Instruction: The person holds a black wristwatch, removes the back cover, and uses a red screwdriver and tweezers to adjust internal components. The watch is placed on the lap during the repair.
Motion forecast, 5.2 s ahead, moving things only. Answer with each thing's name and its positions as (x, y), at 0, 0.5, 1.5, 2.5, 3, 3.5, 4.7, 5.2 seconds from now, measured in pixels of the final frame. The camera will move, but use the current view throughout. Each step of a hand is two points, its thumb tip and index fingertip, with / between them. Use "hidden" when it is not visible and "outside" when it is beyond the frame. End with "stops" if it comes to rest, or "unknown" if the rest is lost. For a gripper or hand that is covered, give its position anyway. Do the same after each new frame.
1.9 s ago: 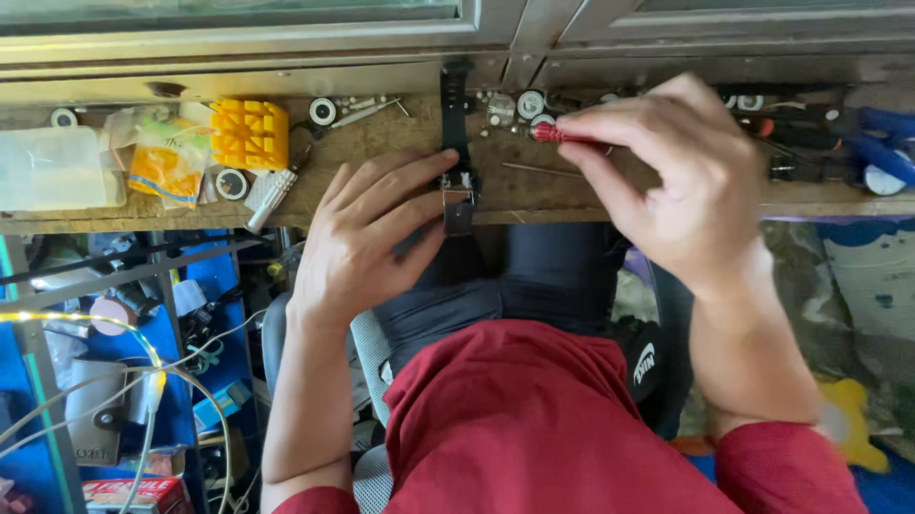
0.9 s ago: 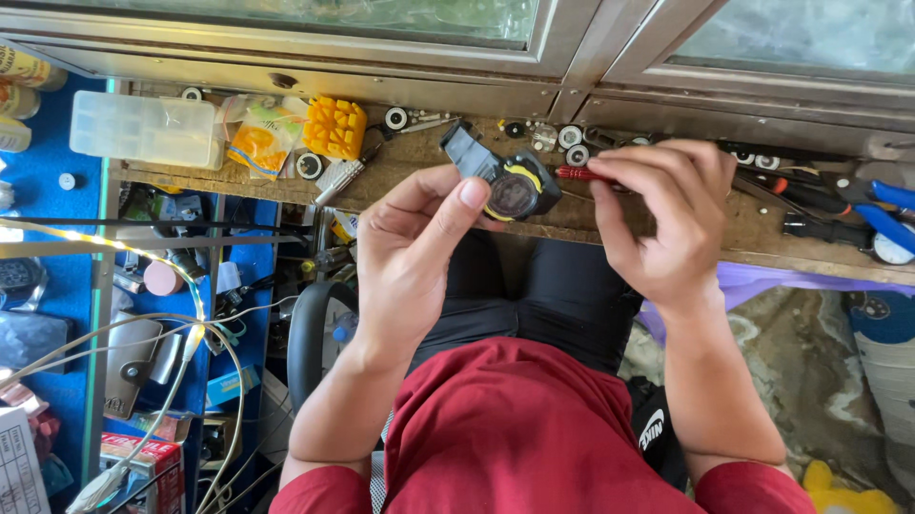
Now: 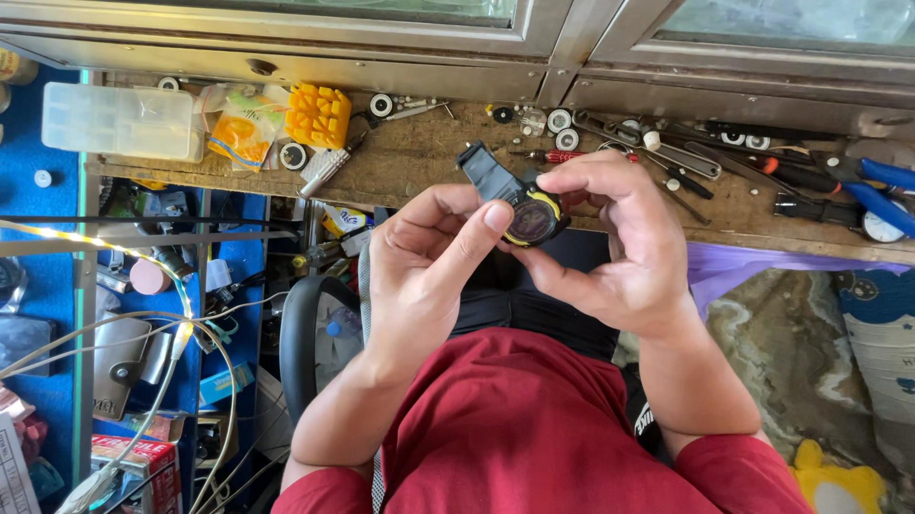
left hand: (498, 215)/(494, 218) (496, 238)/(507, 202) (500, 242)/(513, 226) (498, 235)/(502, 217) (505, 237)/(508, 221) (500, 236)/(506, 221) (504, 228)/(505, 208) (510, 228)/(508, 208)
right hand: (518, 251)/(553, 185) (523, 252)/(568, 176) (522, 263)/(565, 190) (515, 258)/(558, 188) (523, 261)/(567, 191) (517, 259)/(560, 190) (555, 233)/(555, 167) (562, 229)/(568, 162)

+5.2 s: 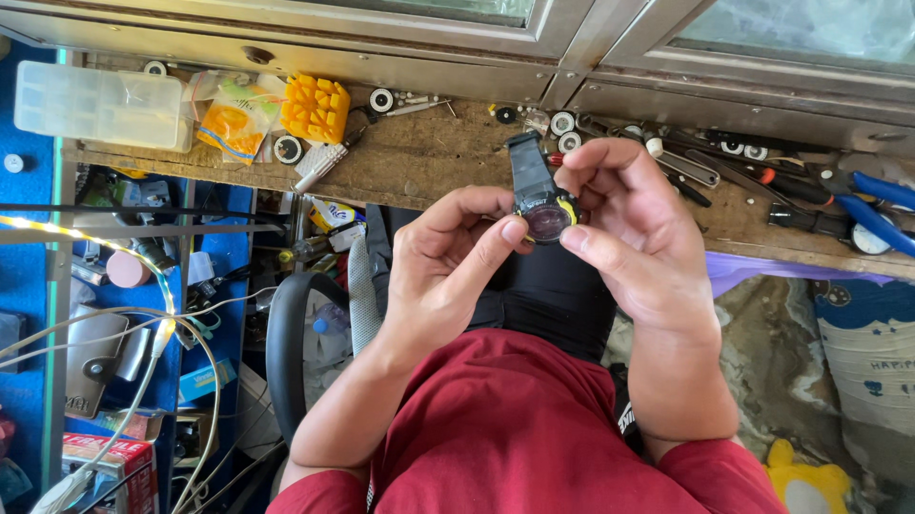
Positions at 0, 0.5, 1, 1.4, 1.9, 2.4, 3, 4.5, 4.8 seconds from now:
black wristwatch with yellow trim: (545, 220) (545, 218) (539, 214) (516, 265) (522, 227) (512, 227) (524, 224) (521, 218) (535, 231)
left hand: (516, 232)/(514, 210) (517, 232)/(516, 204) (515, 234)/(513, 203) (442, 239)/(484, 205) (504, 254)/(508, 196) (504, 236)/(508, 189) (508, 239)/(511, 191) (491, 235)/(502, 187) (501, 244)/(508, 188)
right hand: (569, 234)/(577, 166) (569, 234)/(573, 166) (563, 230)/(570, 168) (529, 271)/(546, 245) (541, 249)/(550, 248) (548, 243)/(548, 235) (556, 245)/(556, 227) (556, 250)/(558, 213) (553, 250)/(546, 232)

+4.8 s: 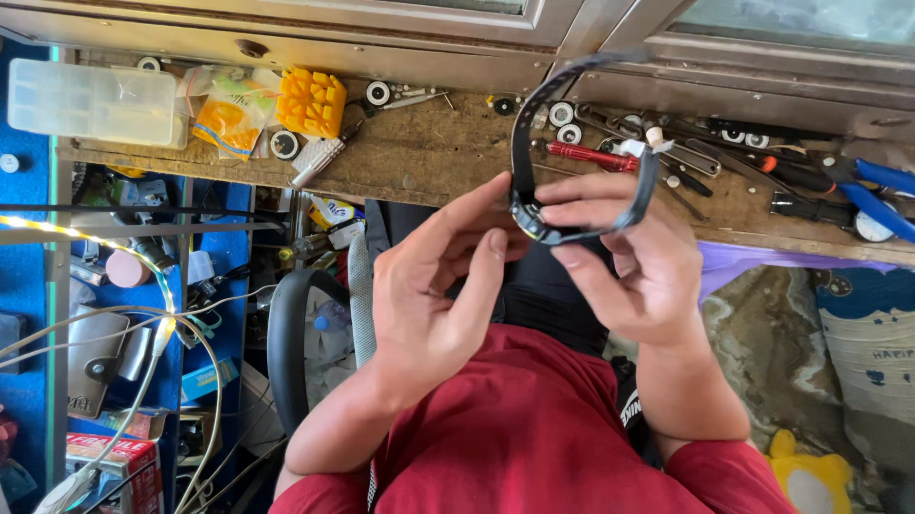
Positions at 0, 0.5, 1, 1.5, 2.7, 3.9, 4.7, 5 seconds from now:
black wristwatch with yellow trim: (535, 223) (568, 233) stops
left hand: (501, 237)/(508, 179) (539, 256)/(540, 211) (535, 256)/(532, 219) (538, 257)/(532, 230) (534, 251)/(523, 222) (533, 256)/(520, 229) stops
right hand: (554, 242)/(547, 224) (617, 222)/(579, 211) (604, 215)/(568, 218) (600, 213)/(554, 208) (602, 214)/(558, 170) (601, 208)/(580, 218) stops

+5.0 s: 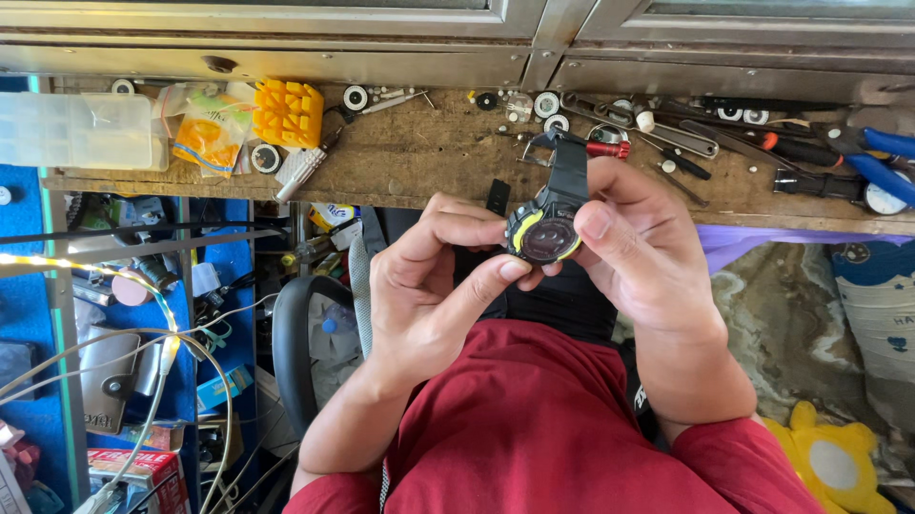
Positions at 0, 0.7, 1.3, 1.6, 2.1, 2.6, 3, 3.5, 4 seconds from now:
black wristwatch with yellow trim: (545, 234) (538, 231) (536, 229) (535, 225) (518, 209) (458, 245) (434, 167) (431, 155) (434, 153)
left hand: (518, 266)/(503, 239) (513, 261)/(499, 231) (512, 259)/(496, 233) (511, 255)/(495, 229) (497, 232)/(487, 205) (384, 237)/(388, 214) (386, 189)/(423, 183) (463, 206)/(416, 117) (457, 196)/(428, 167)
right hand: (586, 216)/(565, 218) (582, 214)/(557, 211) (579, 212)/(553, 209) (579, 208)/(555, 206) (559, 211)/(547, 187) (477, 290)/(475, 269) (461, 189)/(449, 182) (462, 181)/(444, 176) (562, 144)/(564, 127)

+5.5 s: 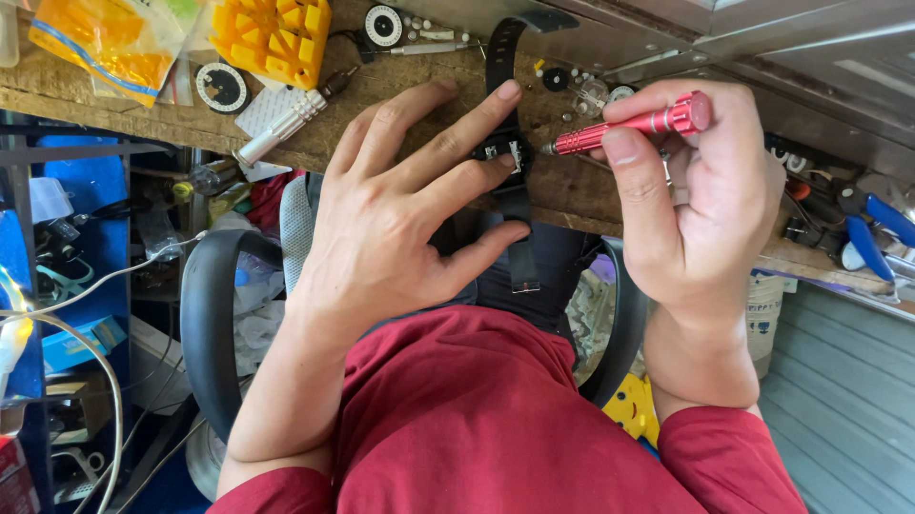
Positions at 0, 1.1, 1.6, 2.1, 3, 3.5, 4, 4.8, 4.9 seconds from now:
red screwdriver: (626, 128) (615, 144) (604, 145) (593, 147) (582, 151) (569, 148) (592, 139) (589, 145) (584, 145)
right hand: (627, 124)/(632, 107) (615, 124)/(724, 140) unknown

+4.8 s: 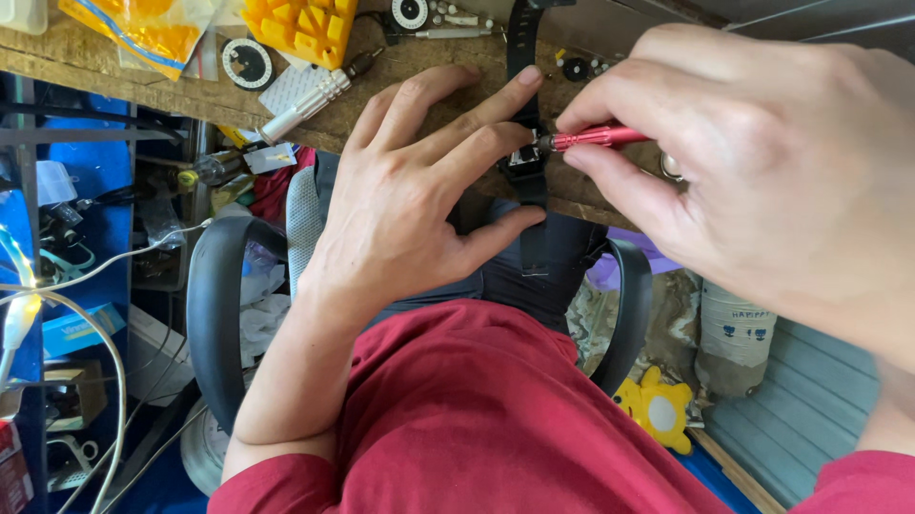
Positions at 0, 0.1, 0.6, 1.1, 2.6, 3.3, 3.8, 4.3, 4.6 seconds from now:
red screwdriver: (600, 137) (595, 138) (579, 140) (569, 141) hidden hidden (555, 147) (551, 144) (549, 142)
left hand: (545, 200)/(521, 145) (543, 203)/(522, 145) (538, 206)/(514, 148) (538, 208)/(515, 147) (541, 203)/(514, 142) (545, 199)/(524, 128) (545, 200)/(521, 141) (540, 200)/(538, 123) (540, 202)/(526, 134)
right hand: (564, 136)/(584, 125) (565, 144)/(582, 129) (555, 146)/(566, 129) (553, 148)/(570, 138) (574, 167)/(581, 181) (599, 180)/(582, 155) (552, 171)/(572, 130) (538, 150)/(595, 143) (534, 145)/(617, 147)

